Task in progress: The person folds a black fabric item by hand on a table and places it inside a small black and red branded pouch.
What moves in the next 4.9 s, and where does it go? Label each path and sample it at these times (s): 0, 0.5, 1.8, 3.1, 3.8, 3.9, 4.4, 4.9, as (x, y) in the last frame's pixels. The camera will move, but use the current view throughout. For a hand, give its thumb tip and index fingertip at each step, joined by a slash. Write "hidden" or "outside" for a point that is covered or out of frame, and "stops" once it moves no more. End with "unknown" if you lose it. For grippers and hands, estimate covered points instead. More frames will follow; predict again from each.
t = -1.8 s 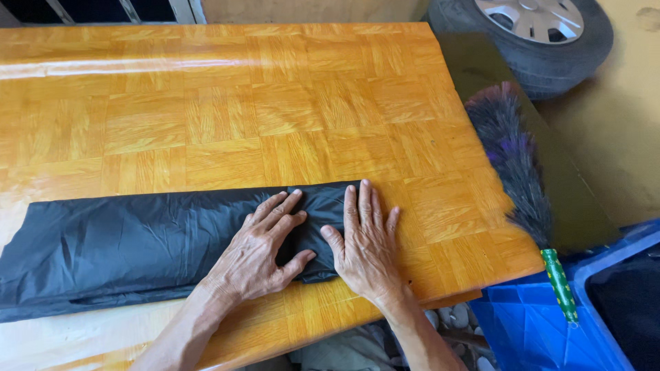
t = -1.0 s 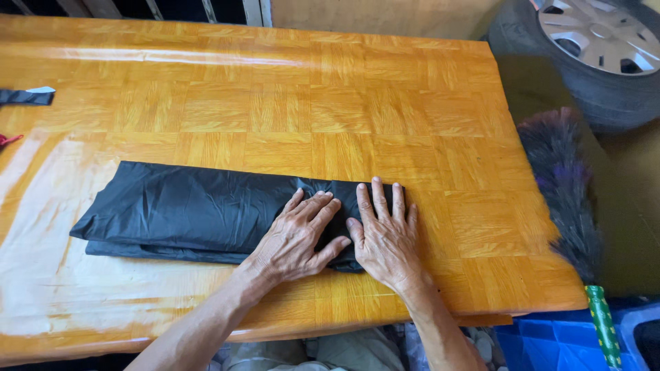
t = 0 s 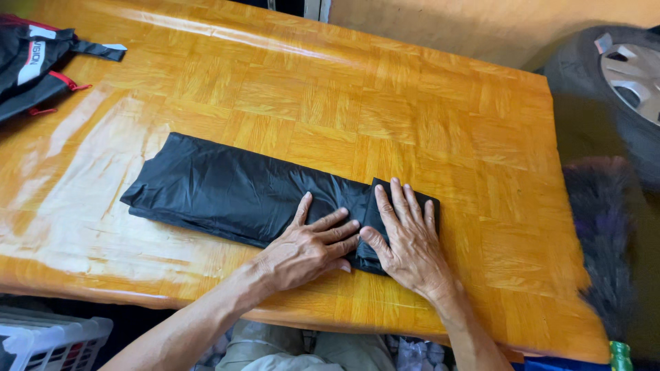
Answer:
left hand: (349, 277)/(363, 243) (357, 278)/(357, 262) (350, 250)/(366, 222) (366, 264)/(370, 236) (364, 263)/(370, 236) (364, 263)/(370, 235) (351, 235)/(341, 190) (273, 185)/(234, 152)
right hand: (364, 237)/(377, 195) (358, 240)/(367, 200) (367, 272)/(376, 200) (410, 221)/(428, 199) (373, 221)/(381, 189) (373, 221)/(378, 189) (360, 222)/(370, 189) (360, 225)/(370, 193)

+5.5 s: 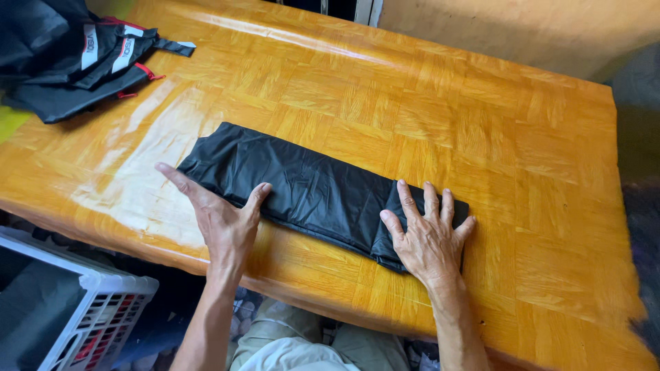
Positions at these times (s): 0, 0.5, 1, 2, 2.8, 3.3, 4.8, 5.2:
black folded fabric item: (322, 198) (325, 197) (330, 198) (322, 193) (328, 205) (343, 213) (372, 215) (369, 211)
left hand: (266, 189)/(153, 166) (283, 174)/(256, 175) (278, 192)/(265, 185) (292, 191)/(269, 169) (302, 191)/(294, 194) (290, 201)/(295, 190) (290, 229)/(309, 161) (293, 218)/(310, 178)
right hand: (389, 219)/(401, 189) (388, 220)/(402, 191) (389, 219)/(402, 191) (345, 180)/(339, 159) (320, 170)/(313, 159) (320, 178)/(322, 167) (346, 134)/(330, 147) (475, 50)/(452, 73)

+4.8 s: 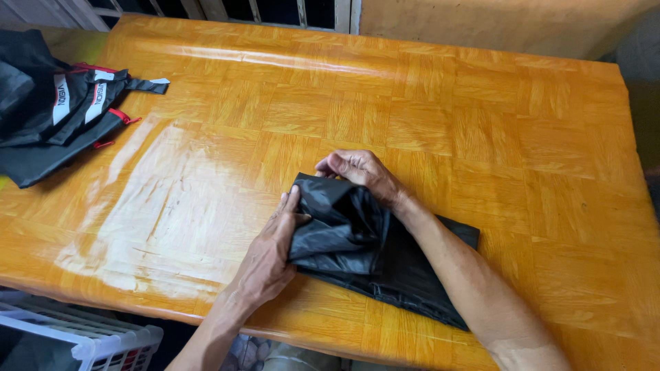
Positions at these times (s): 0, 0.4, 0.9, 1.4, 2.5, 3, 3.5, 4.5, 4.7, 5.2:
black folded fabric item: (371, 247) (368, 244) (330, 233) (321, 227) (299, 225) (303, 221) (328, 245) (313, 236) (324, 240) (363, 249)
left hand: (286, 272)/(296, 199) (287, 261)/(299, 216) (278, 235)/(275, 214) (278, 233)/(280, 214) (271, 228)/(243, 206) (275, 233)/(251, 219) (273, 272)/(267, 250) (251, 263)/(244, 243) (263, 267)/(257, 247) (288, 250)/(314, 215)
right hand: (332, 164)/(318, 177) (460, 64)/(438, 90) (381, 259)/(403, 213) (365, 245)/(355, 205) (295, 185)/(293, 176) (293, 179)/(293, 179) (301, 178)/(294, 178) (295, 180)/(289, 179) (295, 179)/(290, 177) (313, 153)/(309, 153)

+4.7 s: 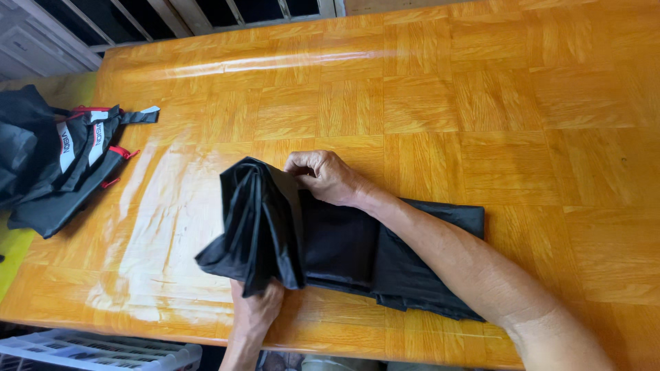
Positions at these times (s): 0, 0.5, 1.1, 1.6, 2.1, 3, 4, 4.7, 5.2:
black folded fabric item: (332, 244) (371, 250) (369, 252) (372, 243) (373, 246) (367, 246) (369, 243) (370, 241) (363, 240)
left hand: (276, 280)/(266, 261) (294, 262)/(314, 223) (306, 263)/(321, 228) (308, 266)/(326, 230) (346, 249)/(347, 196) (364, 278)/(375, 222) (391, 322)/(379, 208) (390, 289)/(392, 221) (378, 268)/(378, 215)
right hand: (290, 187)/(284, 187) (301, 158)/(297, 159) (323, 213)/(307, 189) (306, 269)/(318, 197) (329, 268)/(336, 191) (413, 264)/(421, 208) (392, 259)/(394, 209) (385, 265)/(418, 209) (452, 175)/(428, 164)

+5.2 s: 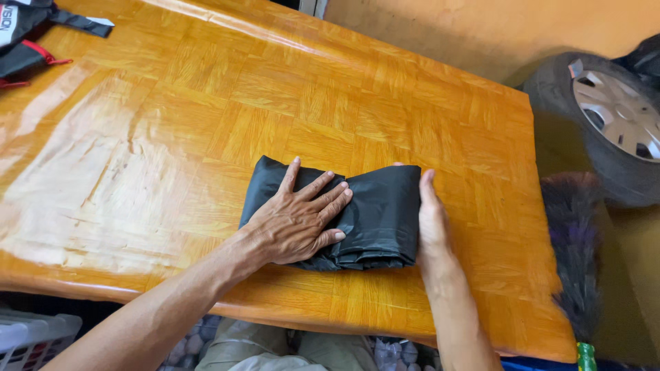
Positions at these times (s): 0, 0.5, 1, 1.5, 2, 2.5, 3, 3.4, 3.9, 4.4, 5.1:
black folded fabric item: (335, 216) (313, 216) (292, 222) (280, 220) (332, 239) (336, 231) (346, 236) (346, 240) (358, 244) (362, 235) (336, 247)
left hand: (344, 242)/(352, 198) (314, 222)/(318, 203) (271, 199)/(286, 176) (280, 213)/(242, 155) (335, 274)/(310, 211) (336, 270)/(308, 225) (326, 265)/(295, 225) (341, 277)/(301, 232) (324, 255)/(306, 239) (314, 241)/(307, 232) (334, 222)/(296, 168)
right hand: (427, 173)/(400, 166) (370, 156)/(328, 160) (292, 171)/(288, 168) (255, 171)/(275, 166) (271, 238)/(320, 219) (390, 241)/(371, 233) (381, 254)/(388, 229) (352, 303)/(385, 236) (306, 272)/(305, 273) (259, 265)/(299, 252) (323, 191)/(349, 167)

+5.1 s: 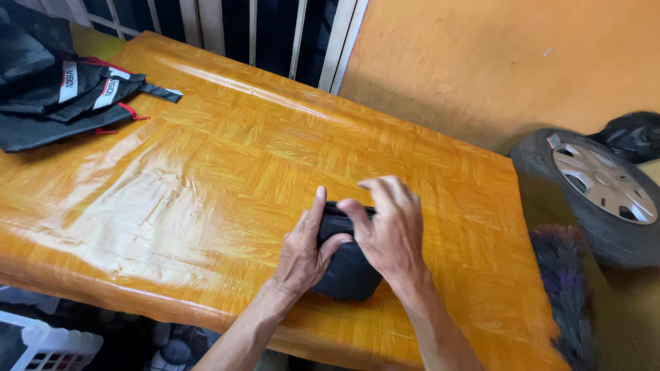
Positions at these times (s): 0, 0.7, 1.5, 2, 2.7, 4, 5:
black folded fabric item: (348, 256) (354, 248) (338, 224) (335, 219) (338, 219) (349, 215) (348, 231)
left hand: (346, 239)/(321, 193) (341, 235)/(310, 192) (312, 190)/(318, 174) (311, 189)/(313, 177) (307, 187)/(311, 184) (343, 231)/(310, 179) (350, 236)/(327, 218)
right hand: (341, 207)/(360, 195) (382, 219)/(397, 227) (368, 175)/(363, 200) (345, 185)/(356, 178) (313, 217)/(325, 191) (368, 221)/(393, 204) (391, 184)/(383, 203)

